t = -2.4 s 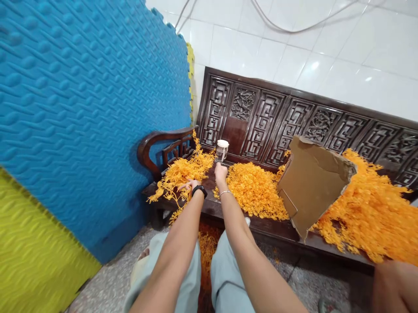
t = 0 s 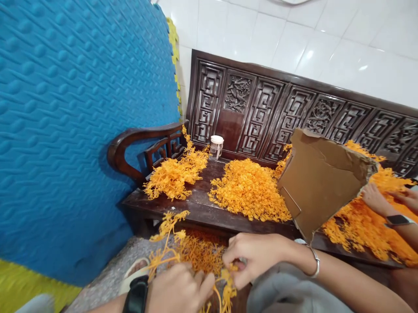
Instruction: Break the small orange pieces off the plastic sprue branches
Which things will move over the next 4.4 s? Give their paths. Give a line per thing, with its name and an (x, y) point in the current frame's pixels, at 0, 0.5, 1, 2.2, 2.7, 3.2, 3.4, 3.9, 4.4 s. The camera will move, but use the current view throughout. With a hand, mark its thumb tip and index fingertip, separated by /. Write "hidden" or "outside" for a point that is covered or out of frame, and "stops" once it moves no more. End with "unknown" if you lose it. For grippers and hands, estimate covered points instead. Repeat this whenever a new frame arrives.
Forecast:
orange plastic sprue branch: (183, 270) (178, 271) (168, 262) (191, 245) (185, 249) (183, 257) (185, 255) (179, 265) hidden
right hand: (235, 287)/(242, 275) (239, 296)/(251, 293) (261, 197)/(259, 197) (225, 234)/(222, 231) (253, 239)/(256, 235) (231, 246)/(217, 231) (226, 262)/(220, 259) (254, 243)/(257, 246) (248, 193)/(246, 190)

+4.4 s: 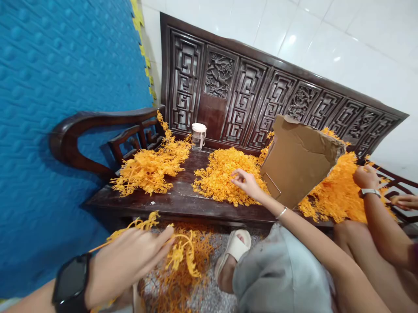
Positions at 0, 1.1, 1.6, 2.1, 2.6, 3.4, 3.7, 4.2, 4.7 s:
orange plastic sprue branch: hidden (148, 230) (150, 238) (137, 252) (132, 246) (140, 229) (143, 223) (162, 238) (162, 242)
right hand: (231, 181)/(229, 178) (197, 221)/(197, 217) (217, 202)/(224, 205) (234, 184)/(239, 189) (221, 176)/(217, 170) (203, 220)/(185, 218) (212, 200)/(211, 200) (222, 197)/(225, 198) (231, 199)/(237, 205)

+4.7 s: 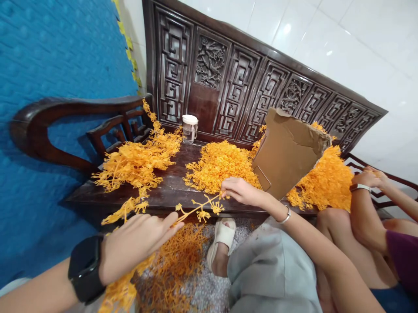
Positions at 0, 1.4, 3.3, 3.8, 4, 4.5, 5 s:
orange plastic sprue branch: (150, 237) (130, 237) (147, 249) (125, 242) (125, 242) (135, 228) (151, 223)
left hand: (168, 222)/(171, 224) (139, 220)/(160, 217) (170, 248)/(175, 252) (134, 236)/(153, 240) (152, 227)/(157, 234) (169, 210)/(168, 212) (186, 203)/(181, 203)
right hand: (222, 192)/(227, 198) (245, 182)/(243, 181) (231, 229)/(239, 231) (240, 186)/(243, 190) (239, 183)/(240, 182) (236, 181)/(233, 180) (234, 180)/(230, 177)

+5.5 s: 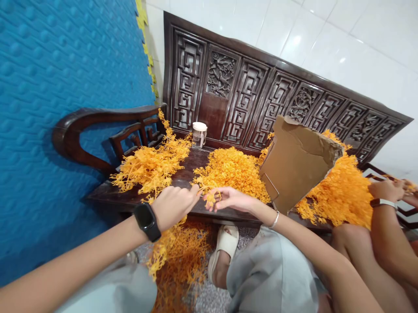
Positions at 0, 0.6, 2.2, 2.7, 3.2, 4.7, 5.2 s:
orange plastic sprue branch: (173, 213) (163, 212) (137, 236) (141, 246) (144, 237) (131, 240) (128, 247)
left hand: (191, 196)/(194, 196) (187, 195)/(187, 193) (165, 219)/(164, 222) (172, 233)/(165, 240) (170, 220)/(172, 223) (165, 217)/(162, 224) (157, 231)/(152, 239)
right hand: (217, 205)/(205, 198) (213, 191)/(214, 194) (201, 238)/(206, 236) (214, 231)/(218, 229) (211, 210)/(214, 208) (186, 256)/(187, 243) (208, 228)/(216, 227)

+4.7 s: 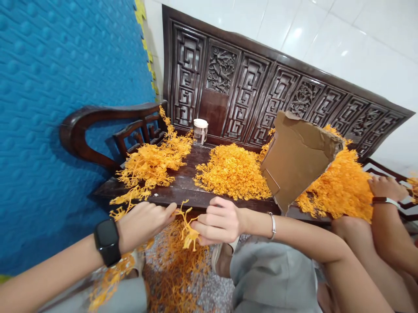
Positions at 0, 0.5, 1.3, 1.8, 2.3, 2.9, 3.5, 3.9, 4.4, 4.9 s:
orange plastic sprue branch: (140, 230) (138, 237) (148, 245) (101, 239) (114, 235) (146, 231) (151, 222) (160, 247) (172, 246) (159, 244)
left hand: (171, 210)/(169, 217) (164, 223)/(159, 231) (172, 229)/(166, 236) (114, 226)/(140, 220) (145, 224)/(154, 228) (173, 211)/(173, 216) (181, 195)/(180, 206) (190, 188)/(193, 203) (197, 180)/(196, 198) (202, 194)/(193, 200)
right hand: (194, 244)/(194, 233) (212, 220)/(220, 218) (223, 211)/(233, 213) (251, 181)/(256, 189) (249, 164)/(248, 168) (236, 163)/(245, 170) (210, 182)/(210, 186) (194, 223)/(208, 216) (189, 212)/(198, 216) (212, 191)/(219, 198)

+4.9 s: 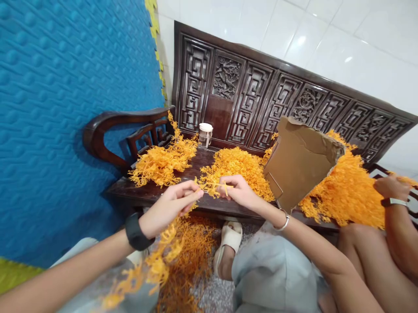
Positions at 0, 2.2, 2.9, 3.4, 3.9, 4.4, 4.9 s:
orange plastic sprue branch: (168, 237) (160, 233) (185, 220) (187, 209) (185, 209) (184, 215) (181, 220)
left hand: (208, 192)/(200, 198) (188, 218)/(193, 216) (185, 181)/(192, 186) (197, 185)/(198, 169) (192, 180)/(194, 168) (189, 183)/(193, 173) (196, 192)/(194, 214)
right hand: (217, 190)/(223, 197) (242, 164)/(249, 168) (234, 165)/(236, 171) (197, 211)/(192, 197) (196, 203)/(196, 190) (206, 201)/(207, 200) (217, 216)/(223, 212)

